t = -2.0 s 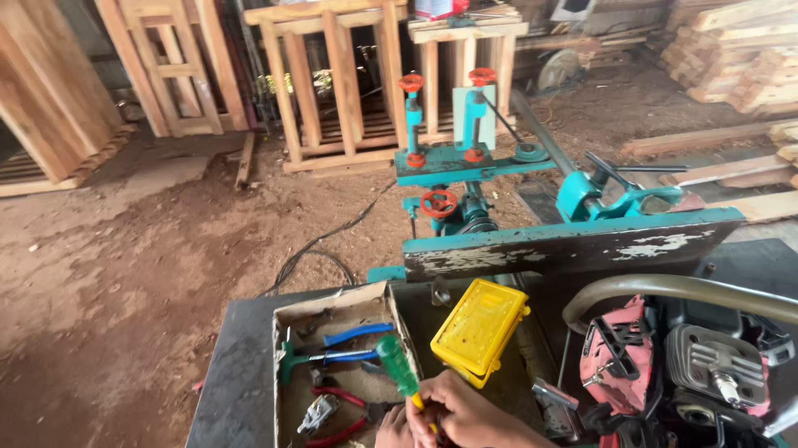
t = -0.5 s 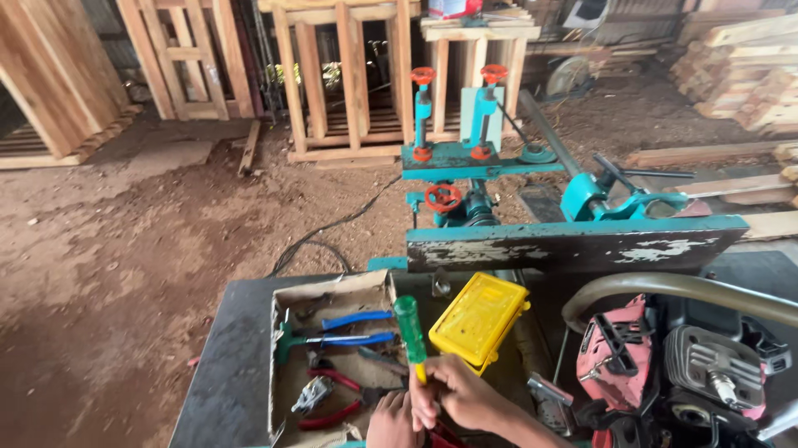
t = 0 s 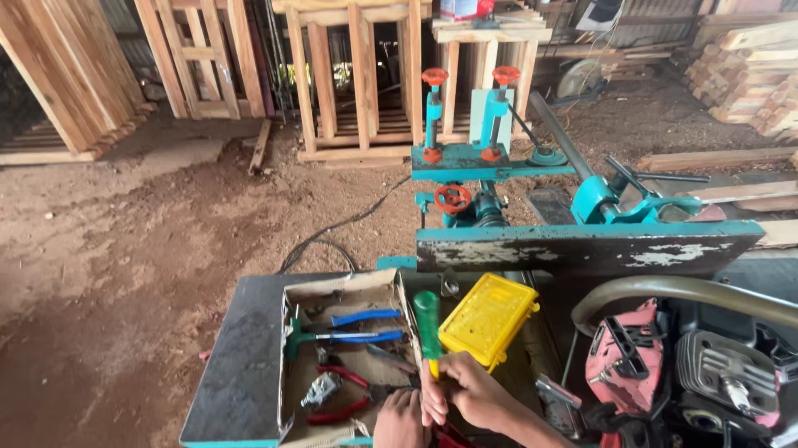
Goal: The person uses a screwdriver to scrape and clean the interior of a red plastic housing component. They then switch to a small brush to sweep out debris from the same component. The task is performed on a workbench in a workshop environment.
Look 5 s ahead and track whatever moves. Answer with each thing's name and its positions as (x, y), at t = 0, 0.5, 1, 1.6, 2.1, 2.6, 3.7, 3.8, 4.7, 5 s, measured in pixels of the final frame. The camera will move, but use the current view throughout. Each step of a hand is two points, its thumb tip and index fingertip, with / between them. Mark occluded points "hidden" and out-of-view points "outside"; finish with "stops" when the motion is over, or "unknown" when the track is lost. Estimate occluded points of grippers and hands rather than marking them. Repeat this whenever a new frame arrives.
green-handled screwdriver with yellow shaft: (434, 367) (424, 380) (429, 373) (426, 373) (428, 346) (443, 338) (453, 354) (450, 358) (448, 373) (441, 384)
red plastic housing cover: (449, 439) (449, 443) (454, 446) outside outside outside outside stops
left hand: (427, 417)/(421, 402) (428, 414)/(422, 399) (430, 414)/(424, 398) (434, 417)/(425, 404) (431, 401)/(421, 403) (440, 388)/(430, 389) (438, 402)/(429, 398) (438, 400)/(428, 400) stops
right hand: (442, 403)/(444, 399) (437, 408)/(434, 410) (436, 409)/(437, 404) (439, 411)/(434, 405) (436, 388)/(436, 380) (445, 386)/(450, 375) (447, 389)/(452, 384) (448, 394)/(449, 392) (445, 394)/(441, 399) (439, 399)/(435, 408)

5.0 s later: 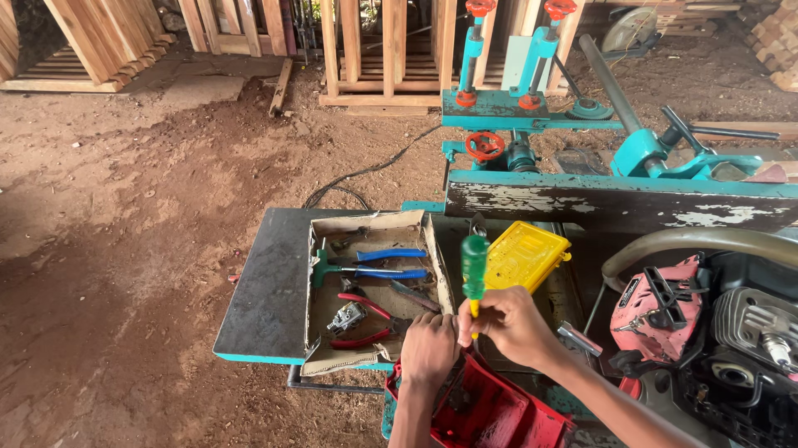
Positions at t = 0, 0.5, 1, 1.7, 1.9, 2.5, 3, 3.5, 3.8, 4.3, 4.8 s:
green-handled screwdriver with yellow shaft: (474, 309) (472, 310) (494, 298) (493, 293) (475, 318) (462, 324) (477, 312) (452, 323) (467, 324) (458, 311) (471, 311)
red plastic housing cover: (486, 406) (484, 406) (485, 407) (482, 412) (485, 412) (481, 413) (487, 421) (480, 427) stops
right hand: (470, 323)/(467, 328) (471, 324)/(463, 332) (480, 320)/(484, 321) (484, 335)/(484, 323) (476, 352)/(477, 346) (469, 358)/(467, 349) (471, 351)/(477, 344) (450, 367)/(451, 354) (450, 362)/(450, 352) (455, 357)/(452, 341) (462, 356)/(465, 343)

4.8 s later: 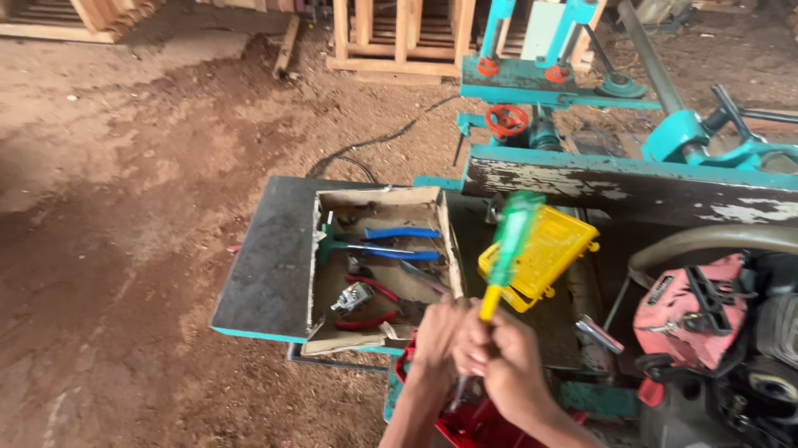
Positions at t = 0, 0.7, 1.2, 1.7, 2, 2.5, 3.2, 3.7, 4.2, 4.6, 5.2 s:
green-handled screwdriver with yellow shaft: (489, 305) (475, 343) (485, 338) (521, 372) (521, 312) (531, 277) (550, 309) (555, 315) (572, 326) (549, 332) (557, 328)
red plastic housing cover: (484, 417) (480, 411) (478, 415) (484, 393) (481, 402) (502, 398) (501, 403) (499, 401) (505, 414) (501, 419) (504, 422)
left hand: (474, 318)/(467, 318) (472, 302)/(455, 309) (472, 296)/(453, 314) (454, 295)/(444, 316) (459, 299)/(448, 325) (459, 307)/(448, 333) (452, 308)/(444, 331) (457, 304)/(449, 323) (460, 311)/(448, 332) (457, 311)/(440, 338) (457, 316)/(442, 345)
right hand: (475, 353)/(481, 341) (478, 385)/(468, 371) (483, 390)/(480, 379) (486, 405)/(508, 406) (497, 331)/(508, 328) (516, 287)/(509, 296) (535, 316)/(551, 286) (541, 322)/(564, 285) (550, 327)/(586, 289) (525, 336)/(558, 295) (536, 332)/(571, 295)

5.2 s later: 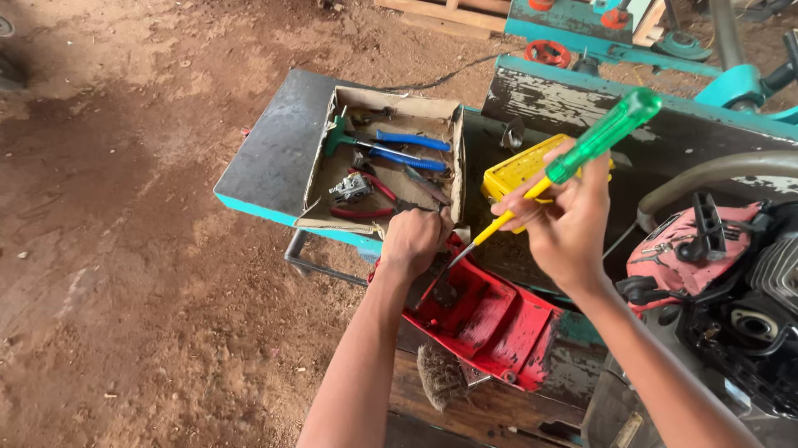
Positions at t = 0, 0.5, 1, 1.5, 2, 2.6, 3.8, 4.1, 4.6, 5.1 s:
green-handled screwdriver with yellow shaft: (536, 190) (520, 201) (540, 201) (531, 212) (535, 208) (517, 201) (491, 211) stops
right hand: (514, 192)/(556, 158) (497, 200)/(507, 189) (520, 197)/(540, 190) (515, 206)/(531, 196) (515, 204)/(532, 196) (504, 199)/(516, 187) (472, 215)/(483, 197) (472, 217)/(483, 203) (468, 217)/(479, 208) (476, 219)/(474, 217)

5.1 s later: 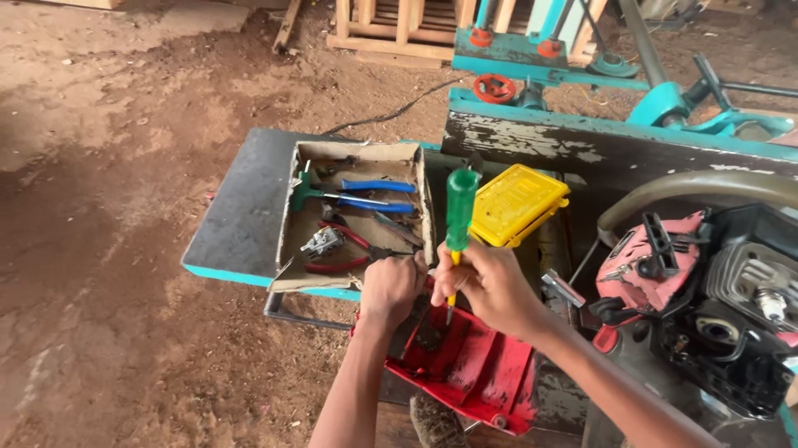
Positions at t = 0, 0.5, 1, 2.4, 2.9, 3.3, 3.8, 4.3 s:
green-handled screwdriver with yellow shaft: (455, 259) (452, 261) (448, 256) (446, 254) (454, 243) (466, 234) (466, 230) (459, 238)
right hand: (448, 268)/(446, 266) (438, 270)/(441, 267) (435, 265)/(437, 266) (433, 263)/(439, 265) (439, 252)/(444, 246) (445, 247)/(453, 237) (446, 242)/(456, 234) (442, 254)/(447, 248)

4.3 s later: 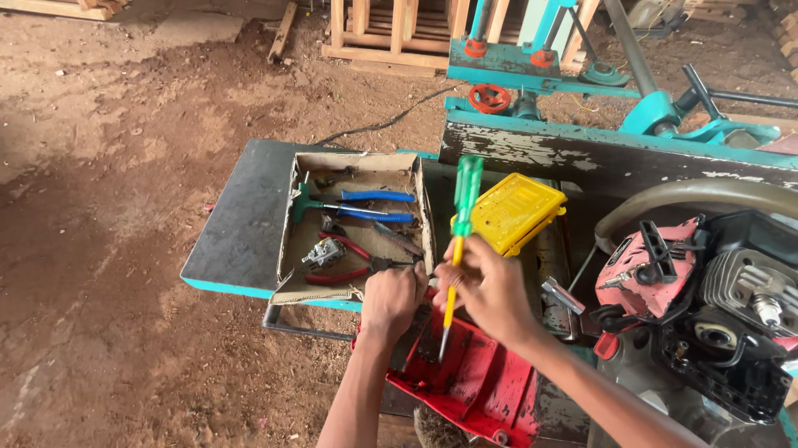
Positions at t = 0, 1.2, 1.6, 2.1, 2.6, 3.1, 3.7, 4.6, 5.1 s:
green-handled screwdriver with yellow shaft: (458, 251) (468, 245) (467, 253) (458, 261) (464, 263) (457, 267) (446, 292) (692, 244) (704, 246)
red plastic housing cover: (461, 373) (463, 369) (465, 371) (459, 372) (457, 369) (458, 370) (456, 368) (469, 322) (500, 356)
left hand: (422, 263)/(413, 288) (422, 261)/(412, 285) (423, 263)/(413, 287) (421, 264)/(410, 290) (422, 263)/(411, 291) (424, 264)/(411, 290) (421, 263)/(410, 291) (449, 395)/(435, 369) (509, 413)/(509, 297)
right hand: (441, 267)/(446, 261) (451, 258)/(457, 252) (452, 268)/(457, 264) (440, 278)/(449, 270) (450, 280)/(454, 274) (447, 272)/(452, 270) (438, 304)/(441, 289) (730, 249)/(746, 233) (670, 253)/(677, 246)

